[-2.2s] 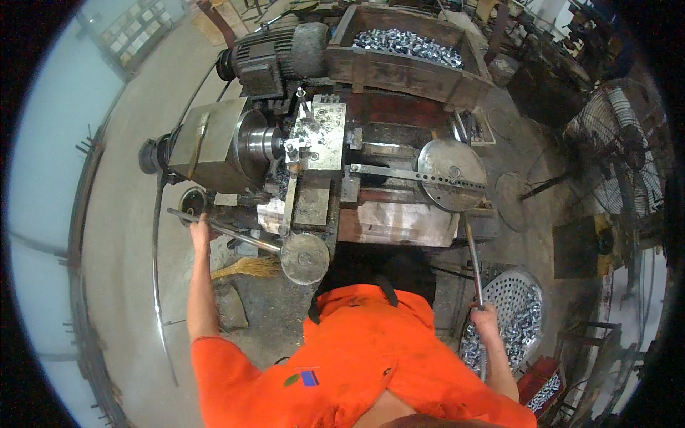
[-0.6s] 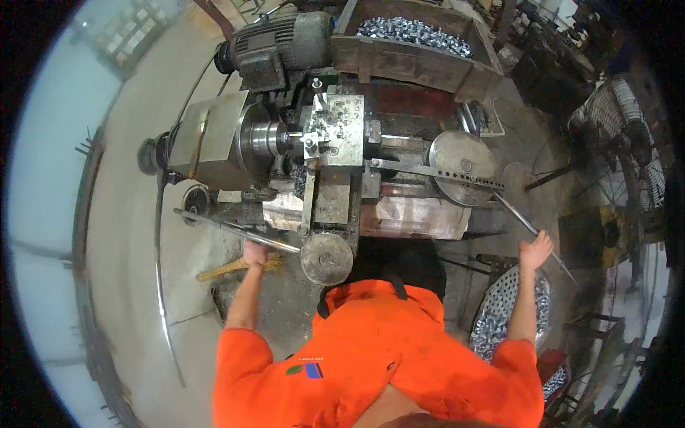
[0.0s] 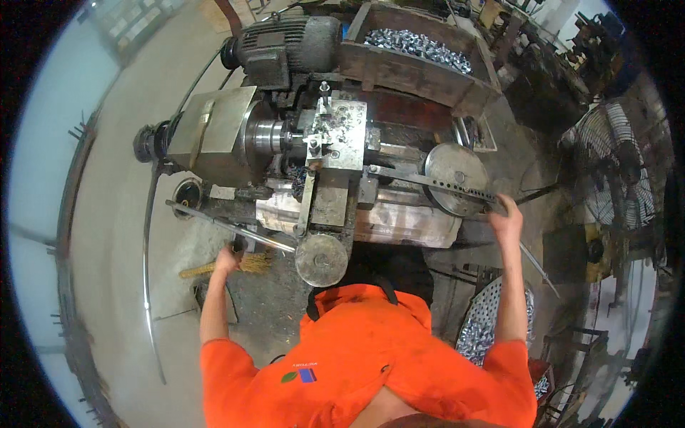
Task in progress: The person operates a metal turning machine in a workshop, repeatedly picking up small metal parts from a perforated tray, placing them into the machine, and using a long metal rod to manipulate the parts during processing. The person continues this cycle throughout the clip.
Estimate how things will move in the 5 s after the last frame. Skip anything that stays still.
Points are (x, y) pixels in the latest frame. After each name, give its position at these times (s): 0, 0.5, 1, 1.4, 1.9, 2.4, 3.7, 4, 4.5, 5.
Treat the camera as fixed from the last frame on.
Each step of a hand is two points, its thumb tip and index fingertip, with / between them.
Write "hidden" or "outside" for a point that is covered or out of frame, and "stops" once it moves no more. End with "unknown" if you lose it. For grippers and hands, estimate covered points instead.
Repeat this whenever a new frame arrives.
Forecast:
long curved metal lever: (146, 246) (147, 247) (148, 252) (164, 242) (161, 239) (175, 236) stops
small shiny metal part: (298, 137) (302, 134) (294, 133) (293, 135) (385, 27) hidden hidden hidden hidden hidden
small shiny metal part: hidden hidden hidden hidden hidden hidden (490, 306) (423, 241) (372, 217) (319, 194)
left hand: (244, 252)/(239, 248) (148, 269)/(137, 261) (153, 274)/(149, 280) (178, 282)/(170, 286) (173, 279)/(165, 282) (183, 245)/(175, 235) (263, 208)/(260, 204) (350, 208)/(349, 204) (362, 213)/(364, 214) (277, 229)/(280, 208)
right hand: (494, 214)/(500, 194) (297, 150)/(299, 139) (292, 152)/(295, 144) (290, 153)/(296, 144) (374, 79)/(365, 49) (474, 175)/(470, 157) (492, 313)/(489, 306) (435, 269)/(427, 252) (384, 253)/(366, 236) (333, 221)/(317, 207)

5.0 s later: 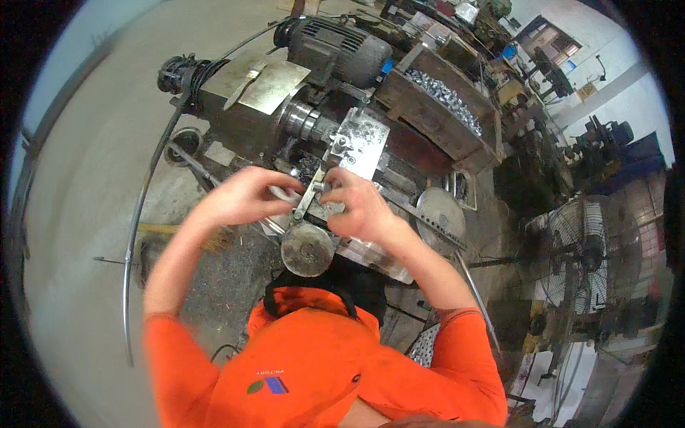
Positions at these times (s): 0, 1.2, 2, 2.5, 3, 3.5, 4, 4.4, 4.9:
long curved metal lever: (137, 214) (112, 179) (126, 174) stops
straight steel lever on large disc: (478, 302) hidden (480, 296) (449, 307) (432, 306) (461, 298) (476, 299) (477, 301) (488, 310)
steel lever on small disc: (209, 180) (209, 180) (209, 180) (209, 180) (217, 184) stops
sliding metal tool block: (362, 144) (362, 144) (354, 147) (352, 144) (342, 140) (340, 143) (361, 146) stops
small shiny metal part: (324, 189) (334, 134) (317, 132) stops
left hand: (286, 203)/(293, 186) (100, 198)/(98, 195) (197, 205)/(197, 199) (185, 169)/(184, 174) (200, 158)/(195, 166) (201, 159)/(197, 165) (211, 200)/(199, 198) (222, 213)/(213, 209) (195, 210)/(190, 203)
right hand: (337, 216)/(326, 198) (335, 142)/(330, 132) (474, 285)/(477, 278) (443, 337)/(450, 335) (412, 345)/(414, 340) (462, 323)/(472, 315) (471, 307)/(482, 301) (470, 307)/(479, 303) (459, 245)/(463, 229)

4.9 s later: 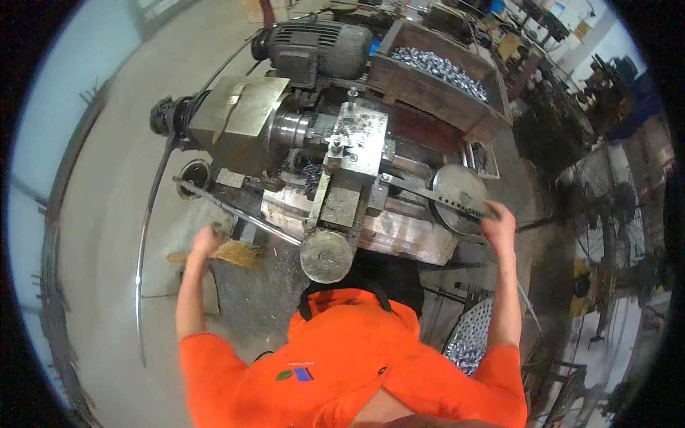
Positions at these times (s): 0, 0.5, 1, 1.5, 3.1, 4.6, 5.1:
long curved metal lever: (144, 225) (147, 226) (157, 219) (169, 210) hidden (178, 232) (178, 232)
small shiny metal part: (316, 134) (319, 133) (301, 135) (386, 77) hidden hidden hidden
small shiny metal part: hidden hidden hidden hidden (462, 347) (463, 254) (378, 207)
left hand: (221, 235)/(215, 229) (145, 256)/(139, 259) (165, 261)/(156, 265) (176, 263)/(165, 266) (265, 194)/(258, 191) (321, 182)/(320, 183) (374, 200)/(375, 214)
right hand: (485, 221)/(487, 203) (317, 146)/(318, 140) (306, 153)/(310, 143) (391, 106)/(388, 91) (459, 355)/(460, 349) (458, 285)/(459, 264) (387, 245)/(376, 223)

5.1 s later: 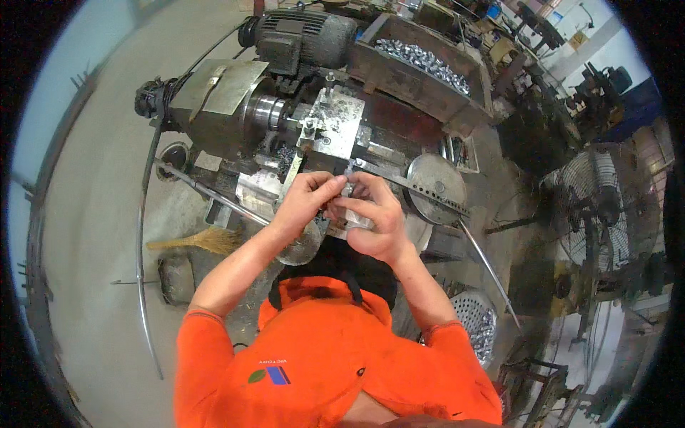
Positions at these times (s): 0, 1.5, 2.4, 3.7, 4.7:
long curved metal lever: (140, 223) (110, 208) (121, 204) stops
straight steel lever on large disc: (490, 271) (490, 271) (490, 271) (438, 280) (487, 266)
small shiny metal part: (347, 188) (295, 111) (297, 117) stops
left hand: (341, 180)/(343, 194) (104, 240)/(101, 237) (203, 215)/(200, 211) (186, 170)/(188, 180) (213, 214)/(204, 212)
right hand: (354, 226)/(342, 202) (292, 122)/(297, 118) (470, 237)/(469, 227) (430, 323)/(428, 316) (478, 275)/(492, 264)

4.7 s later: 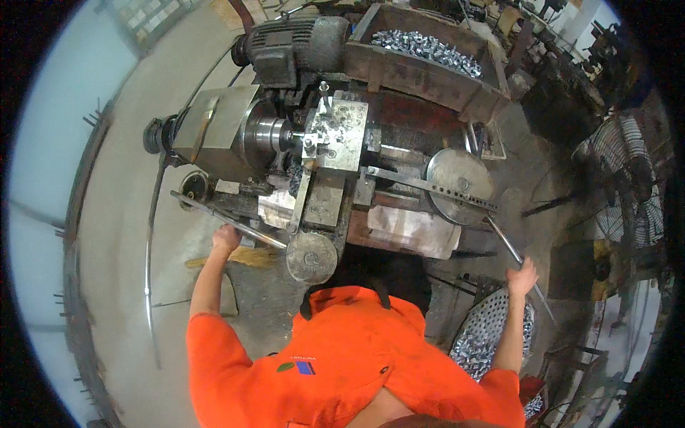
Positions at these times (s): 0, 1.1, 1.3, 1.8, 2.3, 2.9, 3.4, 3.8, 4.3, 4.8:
long curved metal lever: (149, 238) (149, 238) (146, 250) (138, 238) (157, 256) (166, 235) (165, 233) (170, 219) stops
straight steel lever on large disc: (520, 262) hidden hidden hidden hidden (529, 283) (529, 283) (529, 283) (534, 270) (530, 278)
left hand: (240, 234)/(231, 233) (185, 235)/(179, 227) (152, 254)/(144, 249) (139, 258)/(137, 260) (169, 272)/(165, 274) (183, 276)/(168, 273) (179, 273)/(167, 274) (187, 256)/(175, 249) (262, 200)/(263, 196) (257, 197)/(256, 191)
right hand: (512, 271)/(527, 257) (401, 156)/(388, 134) (324, 143)/(311, 126) (298, 147)/(300, 140) (297, 149)/(297, 143) (302, 141)/(309, 133) (377, 113)/(370, 85) (491, 207)/(487, 189) (523, 299)/(527, 288) (479, 344)/(480, 342)

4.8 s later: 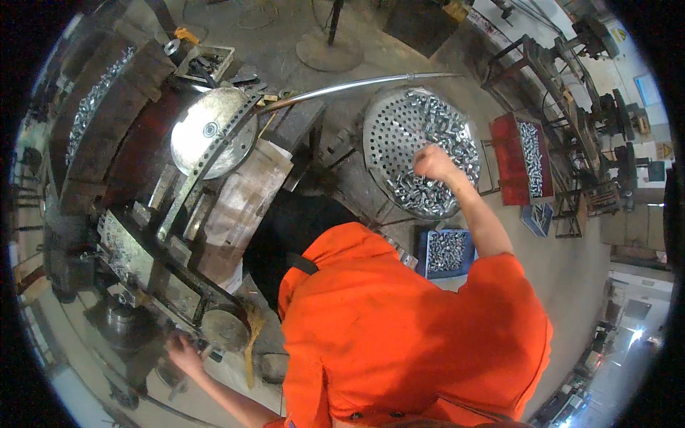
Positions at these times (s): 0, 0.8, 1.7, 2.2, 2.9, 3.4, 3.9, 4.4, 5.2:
long curved metal lever: (171, 410) (171, 410) (171, 410) (171, 410) outside outside outside stops
straight steel lever on large disc: (364, 82) (364, 82) (364, 82) (364, 82) (364, 82) (364, 82) (364, 82) (359, 84) (331, 154)
sliding metal tool block: (126, 251) (126, 251) (126, 251) (126, 251) (126, 251) (126, 251) (126, 251) (140, 229) (138, 235)
large metal disc: (214, 132) (214, 132) (214, 132) (214, 132) (214, 132) (214, 132) (214, 132) (242, 109) (232, 117)
small shiny metal part: (418, 163) (352, 146) (177, 279) (128, 280) (124, 276) (126, 275) (128, 284) stops
left hand: (179, 334)/(175, 331) (159, 338)/(155, 330) (163, 315)/(155, 283) outside (245, 419)/(247, 425) outside (225, 344)/(216, 348) (202, 371)/(199, 372) (179, 372)/(186, 369)
right hand: (418, 165)/(417, 162) (370, 169)/(356, 156) (212, 301)/(183, 310) (136, 295)/(128, 295) (133, 299)/(132, 295) (130, 295)/(128, 290) (232, 136)/(215, 131) (381, 90)/(383, 80) (382, 183)/(371, 179)

